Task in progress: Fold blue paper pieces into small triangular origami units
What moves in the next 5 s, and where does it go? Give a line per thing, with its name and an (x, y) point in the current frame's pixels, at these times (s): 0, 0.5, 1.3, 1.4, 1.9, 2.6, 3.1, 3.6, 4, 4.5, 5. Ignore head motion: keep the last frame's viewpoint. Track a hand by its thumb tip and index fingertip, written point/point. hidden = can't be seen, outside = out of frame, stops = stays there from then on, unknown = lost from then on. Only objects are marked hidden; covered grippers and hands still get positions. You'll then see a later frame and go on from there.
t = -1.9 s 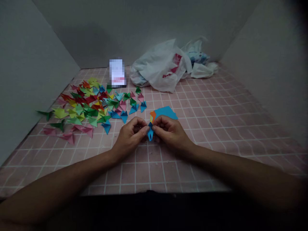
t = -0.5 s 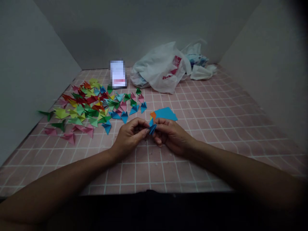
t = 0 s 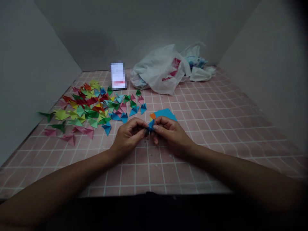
folded blue origami paper: (151, 127) (153, 127) (149, 127) (149, 128) (151, 126) (150, 128) (148, 129) (150, 129) (149, 130) (150, 134) (148, 136)
left hand: (147, 130)/(147, 129) (150, 132)/(151, 123) (147, 129)/(149, 128) (148, 130)/(148, 129) (151, 133)/(147, 127) (148, 131)/(147, 129) (148, 130)/(141, 124) (151, 129)/(148, 132) (151, 128)/(148, 132) (155, 133)/(148, 138) (153, 129)/(148, 136)
right hand: (151, 126)/(155, 128) (153, 125)/(159, 128) (151, 128)/(151, 124) (150, 129)/(152, 127) (151, 132)/(154, 132) (153, 133)/(155, 133) (152, 131)/(154, 129) (150, 129)/(153, 134) (150, 129)/(154, 137) (150, 127)/(156, 135) (149, 129)/(155, 135)

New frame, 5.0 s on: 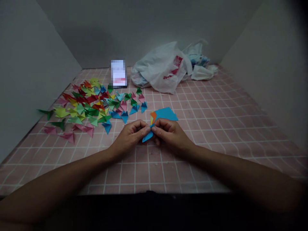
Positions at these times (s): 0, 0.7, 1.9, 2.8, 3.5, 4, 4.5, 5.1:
folded blue origami paper: (149, 134) (149, 136) (152, 127) (154, 125) (152, 127) (151, 128) (151, 129) (152, 131)
left hand: (154, 128)/(148, 134) (153, 131)/(149, 135) (153, 129)/(147, 133) (152, 127)/(145, 130) (154, 127)/(147, 132) (152, 129)/(148, 130) (150, 125)/(146, 126) (150, 126)/(148, 129)
right hand: (149, 128)/(155, 133) (150, 127)/(154, 134) (155, 121)/(158, 127) (156, 119)/(161, 126) (155, 122)/(158, 129) (152, 125)/(156, 130) (151, 128)/(156, 131) (151, 128)/(154, 131)

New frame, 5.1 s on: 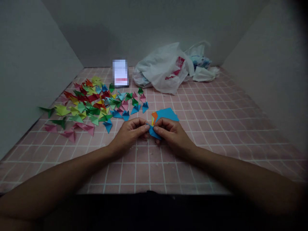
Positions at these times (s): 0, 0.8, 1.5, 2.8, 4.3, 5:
left hand: (152, 126)/(149, 129) (153, 129)/(150, 130) (154, 131)/(150, 130) (154, 132)/(149, 128) (151, 128)/(145, 121) (152, 132)/(147, 124)

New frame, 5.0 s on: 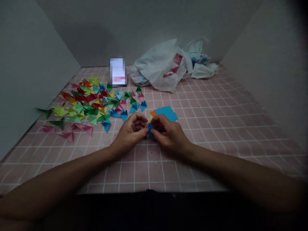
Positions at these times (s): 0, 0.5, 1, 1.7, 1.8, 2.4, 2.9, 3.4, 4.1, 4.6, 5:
left hand: (151, 131)/(145, 122) (151, 132)/(146, 123) (151, 132)/(147, 125) (151, 132)/(146, 125) (151, 132)/(146, 125) (150, 131)/(148, 123) (149, 130)/(149, 129) (150, 128)/(150, 129) (147, 125)/(148, 129) (152, 128)/(146, 131) (154, 128)/(148, 131)
right hand: (153, 130)/(152, 126) (154, 129)/(153, 130) (154, 129)/(153, 132) (153, 130)/(153, 133) (152, 130)/(153, 133) (156, 129)/(156, 133) (153, 130)/(155, 135) (153, 130)/(155, 137) (150, 128)/(154, 131) (149, 130)/(153, 133) (149, 129)/(154, 133)

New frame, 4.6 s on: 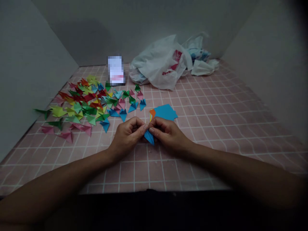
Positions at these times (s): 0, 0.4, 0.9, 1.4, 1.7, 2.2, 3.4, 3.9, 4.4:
folded blue origami paper: (149, 136) (149, 136) (148, 135) (147, 135) (148, 133) (150, 133) (151, 135) (146, 127) (145, 126)
left hand: (151, 127)/(145, 131) (153, 127)/(147, 130) (152, 126)/(145, 131) (154, 129)/(144, 133) (149, 122)/(146, 134) (151, 129)/(147, 131) (153, 131)/(148, 132) (147, 122)/(142, 123) (148, 121)/(141, 126)

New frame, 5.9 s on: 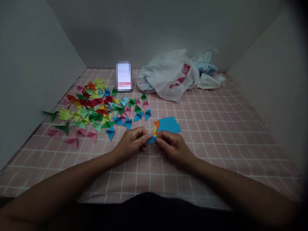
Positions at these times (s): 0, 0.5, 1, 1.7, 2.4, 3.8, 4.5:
folded blue origami paper: (152, 139) (153, 133) (150, 134) (154, 140) (153, 138) (153, 141) (157, 149)
left hand: (154, 137)/(147, 142) (145, 126)/(141, 132) (151, 136)/(148, 140) (156, 142)/(151, 143) (154, 141)/(149, 135) (155, 143)/(153, 137) (159, 149)/(154, 154)
right hand: (155, 140)/(160, 147) (158, 134)/(165, 140) (156, 136)/(159, 137) (154, 142)/(160, 145) (155, 138)/(157, 140) (155, 141)/(159, 143) (156, 138)/(161, 147)

